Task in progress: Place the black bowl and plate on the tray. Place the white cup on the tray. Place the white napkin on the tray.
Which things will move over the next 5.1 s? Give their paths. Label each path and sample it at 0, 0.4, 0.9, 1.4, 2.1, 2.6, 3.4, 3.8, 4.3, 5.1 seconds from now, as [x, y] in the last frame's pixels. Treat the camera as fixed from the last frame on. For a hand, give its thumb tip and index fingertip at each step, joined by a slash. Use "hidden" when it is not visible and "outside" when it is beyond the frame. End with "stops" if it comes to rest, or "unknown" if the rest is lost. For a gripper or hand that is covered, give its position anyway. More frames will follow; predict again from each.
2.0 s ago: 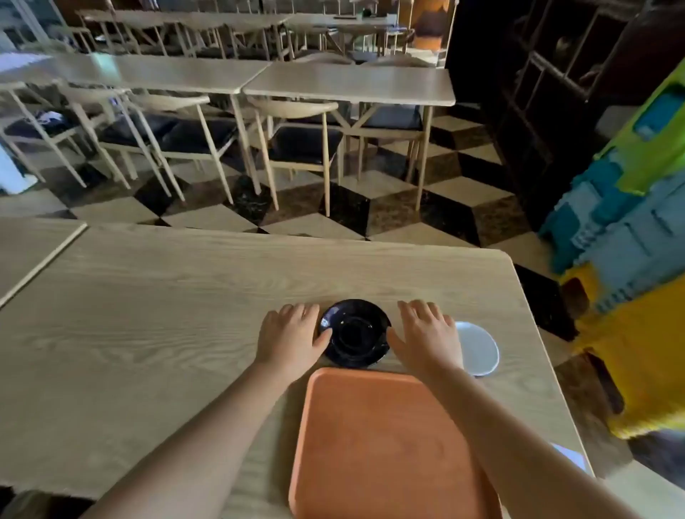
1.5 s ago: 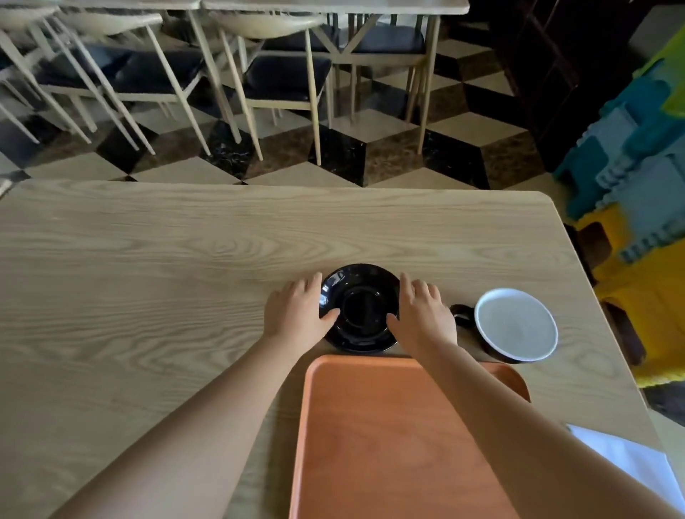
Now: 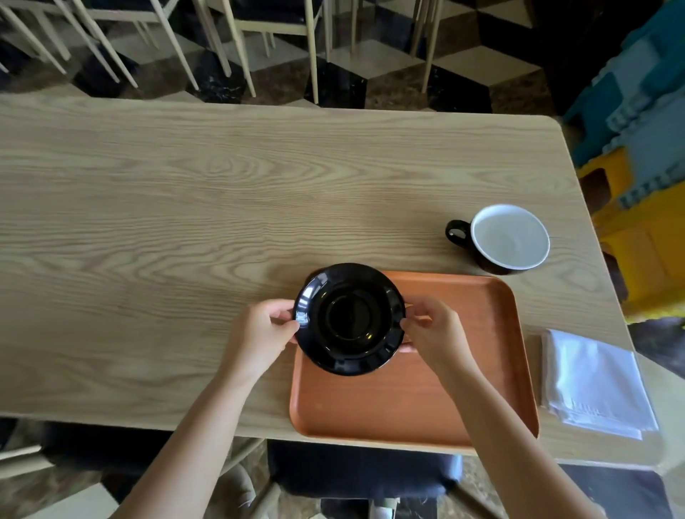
black cup with white interior: [508, 239] [508, 239] [508, 239] [508, 239] [501, 237] [481, 294] [482, 290] stops
folded white napkin: [596, 383] [596, 383] [596, 383] [596, 383] [596, 383] [596, 383] [596, 383] [596, 383] [596, 383] [569, 391]
left hand: [294, 324]/[309, 308] [293, 322]/[297, 307] [296, 312]/[291, 310] [466, 275]/[470, 228] [463, 264]/[466, 229] [442, 328]/[439, 295] [449, 325]/[442, 292] [557, 395]/[556, 349] [578, 459]/[593, 402] [524, 395]/[535, 380]
right hand: [404, 321]/[394, 300] [407, 316]/[394, 296] [415, 311]/[408, 295] [515, 282]/[532, 233] [522, 276]/[532, 243] [511, 349]/[512, 303] [511, 335]/[512, 290] [570, 365]/[580, 332] [603, 403]/[622, 368] [626, 384]/[640, 350]

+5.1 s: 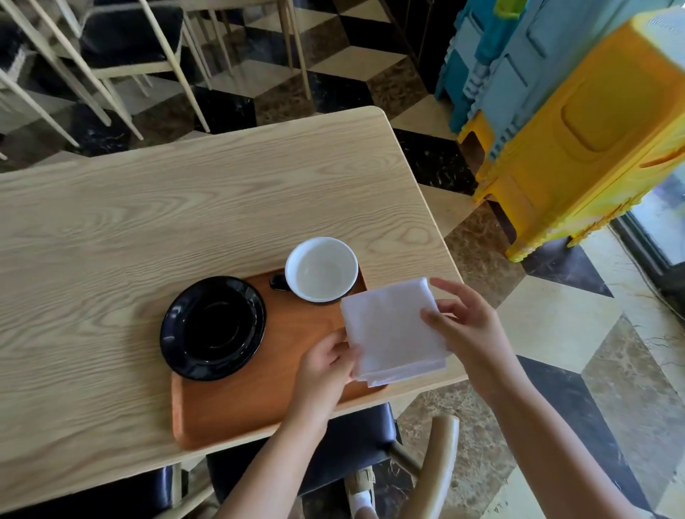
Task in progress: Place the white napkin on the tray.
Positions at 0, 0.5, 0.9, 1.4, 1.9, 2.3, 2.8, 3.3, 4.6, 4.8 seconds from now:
black saucer: [213, 327] [213, 327] [213, 327] [213, 327] [213, 327] [216, 338] [213, 358] stops
black cup with white interior: [321, 270] [321, 270] [321, 270] [321, 270] [321, 270] [321, 270] [321, 270] [321, 270] [302, 286] [301, 285]
folded white napkin: [394, 332] [343, 354] stops
left hand: [361, 347]/[365, 332] [324, 378]/[309, 330] [329, 383]/[335, 349] [330, 395]/[325, 348] [208, 398]/[195, 365] [204, 416]/[196, 383] [194, 441]/[195, 406] [196, 430]/[194, 393] [273, 319]/[269, 296] [274, 320]/[268, 291]
right hand: [421, 312]/[424, 282] [374, 359]/[357, 334] [364, 374]/[354, 344] [356, 372]/[351, 350] [268, 371]/[253, 342] [273, 376]/[258, 354] [270, 396]/[258, 375] [271, 390]/[259, 369] [327, 287]/[322, 265] [328, 292]/[323, 262]

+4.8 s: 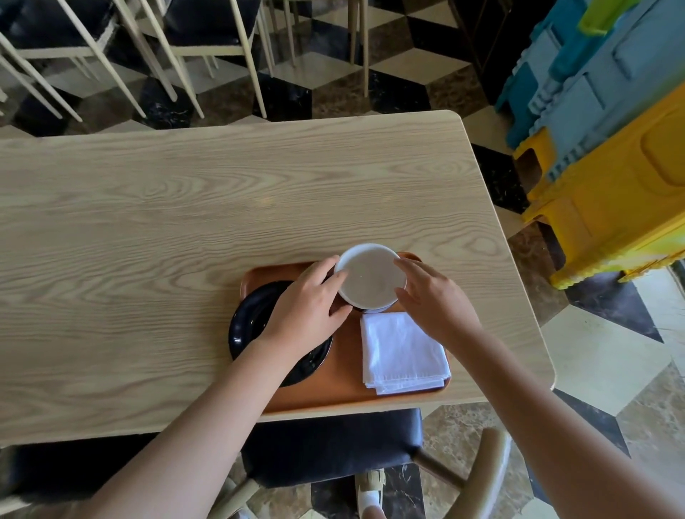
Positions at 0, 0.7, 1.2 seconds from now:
folded white napkin: [404, 351] [392, 351] [377, 356]
left hand: [343, 307]/[340, 278] [386, 384]/[383, 347] [373, 386]/[368, 352]
right hand: [398, 287]/[396, 258] [407, 369]/[410, 339] [395, 386]/[398, 344]

